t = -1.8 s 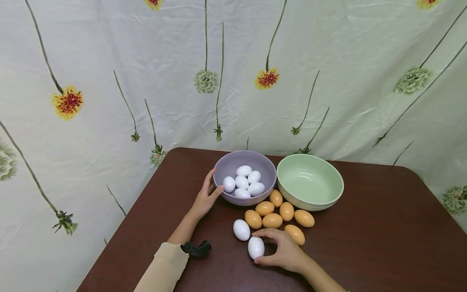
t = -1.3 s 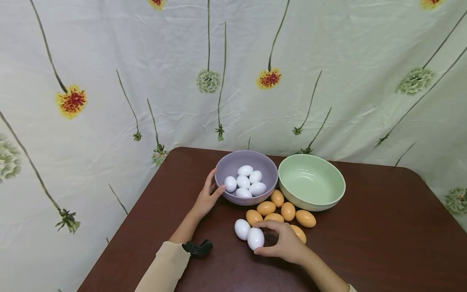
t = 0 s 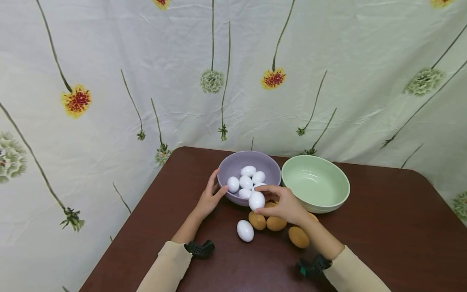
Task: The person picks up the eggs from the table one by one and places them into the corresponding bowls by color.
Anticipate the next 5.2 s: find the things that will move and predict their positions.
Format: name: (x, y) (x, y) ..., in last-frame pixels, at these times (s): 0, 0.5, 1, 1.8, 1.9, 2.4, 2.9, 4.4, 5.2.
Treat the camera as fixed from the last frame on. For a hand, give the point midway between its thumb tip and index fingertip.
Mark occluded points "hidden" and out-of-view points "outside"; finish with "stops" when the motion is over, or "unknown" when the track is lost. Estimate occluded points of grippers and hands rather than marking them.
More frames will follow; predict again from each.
white egg: (257, 201) (253, 187) (251, 180) (251, 183) (251, 183) (251, 186) stops
right hand: (246, 200) (242, 186) (239, 180) (239, 181) (239, 181) (239, 187) (238, 189) (242, 190) (239, 208)

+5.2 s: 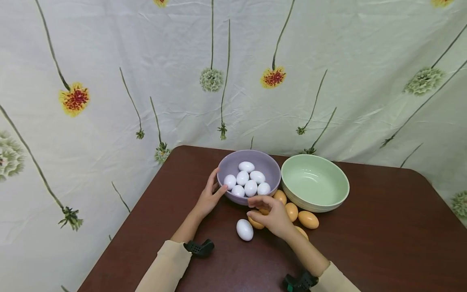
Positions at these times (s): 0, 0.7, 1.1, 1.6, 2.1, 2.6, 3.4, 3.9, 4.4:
white egg: (244, 230) (243, 230) (243, 233) (241, 236) (242, 234) (242, 225) (242, 199) (246, 184) (248, 177)
right hand: (239, 207) (230, 225) (229, 230) (229, 236) (230, 234) (230, 224) (230, 198) (235, 183) (238, 174)

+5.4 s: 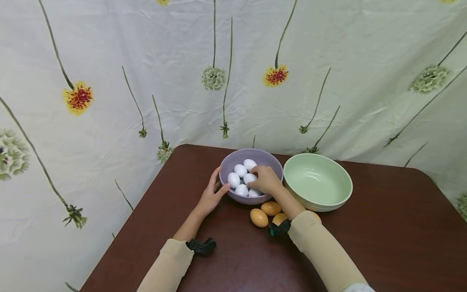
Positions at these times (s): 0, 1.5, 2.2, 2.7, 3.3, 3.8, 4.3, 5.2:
right hand: (239, 178) (245, 169) (278, 164) (306, 164) (340, 173) (337, 182) (334, 184) (335, 186)

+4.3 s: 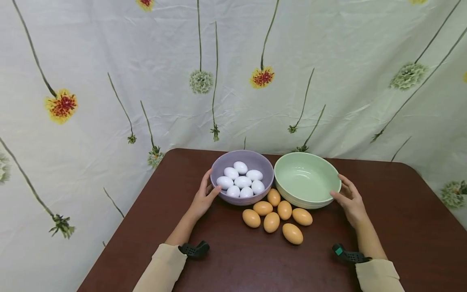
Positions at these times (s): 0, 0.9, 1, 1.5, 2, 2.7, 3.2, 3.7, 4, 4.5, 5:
brown egg: (251, 218) (251, 218) (251, 218) (251, 218) (251, 218) (257, 223) (258, 223) (257, 217) (266, 208) (286, 197) (299, 186)
left hand: (207, 178) (205, 192) (206, 197) (224, 214) (241, 216) (246, 222) (249, 223) (248, 217) (257, 210) (276, 198) (290, 187)

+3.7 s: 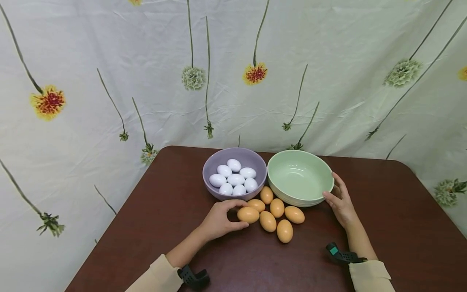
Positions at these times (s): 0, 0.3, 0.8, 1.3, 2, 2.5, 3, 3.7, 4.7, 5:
brown egg: (248, 215) (257, 207) (278, 196) (291, 184) (308, 181) (310, 189) (308, 193) (300, 190) stops
left hand: (240, 215) (248, 208) (267, 196) (282, 185) (298, 181) (300, 188) (297, 192) (290, 185) (268, 213) (264, 219)

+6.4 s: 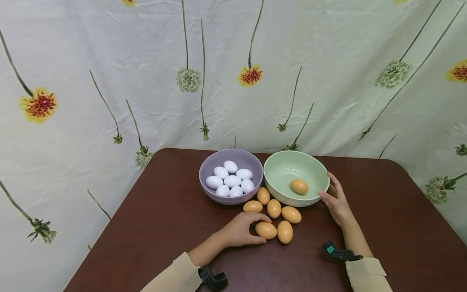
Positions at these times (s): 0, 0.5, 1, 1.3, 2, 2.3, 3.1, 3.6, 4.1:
brown egg: (266, 230) (266, 221) (271, 209) (276, 199) (288, 186) (291, 183) (292, 188) stops
left hand: (259, 232) (258, 223) (264, 209) (268, 200) (281, 187) (284, 184) (285, 189) stops

